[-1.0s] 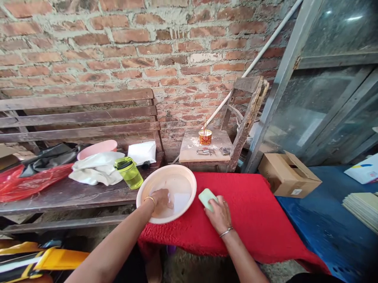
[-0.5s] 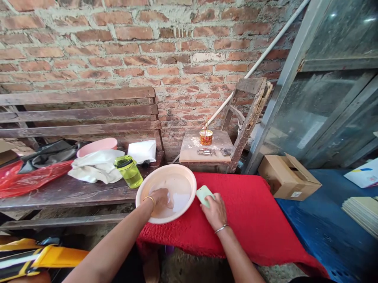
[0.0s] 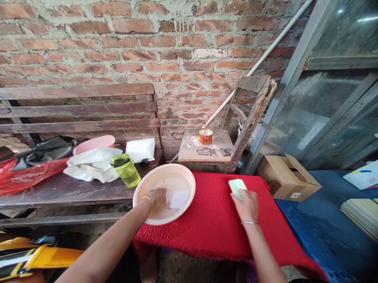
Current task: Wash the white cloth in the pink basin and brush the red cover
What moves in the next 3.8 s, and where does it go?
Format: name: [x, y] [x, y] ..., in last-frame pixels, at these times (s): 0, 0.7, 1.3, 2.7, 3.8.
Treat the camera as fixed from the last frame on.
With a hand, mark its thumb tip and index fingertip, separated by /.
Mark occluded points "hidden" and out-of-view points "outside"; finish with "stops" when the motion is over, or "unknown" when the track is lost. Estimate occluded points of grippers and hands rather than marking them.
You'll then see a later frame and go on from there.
light green scrub brush: [238, 189] [222, 182] [252, 180] [223, 188] [272, 208]
right hand: [233, 195]/[237, 194] [220, 188]/[223, 186] [243, 181]/[248, 182] [221, 195]/[223, 193] [264, 209]/[269, 209]

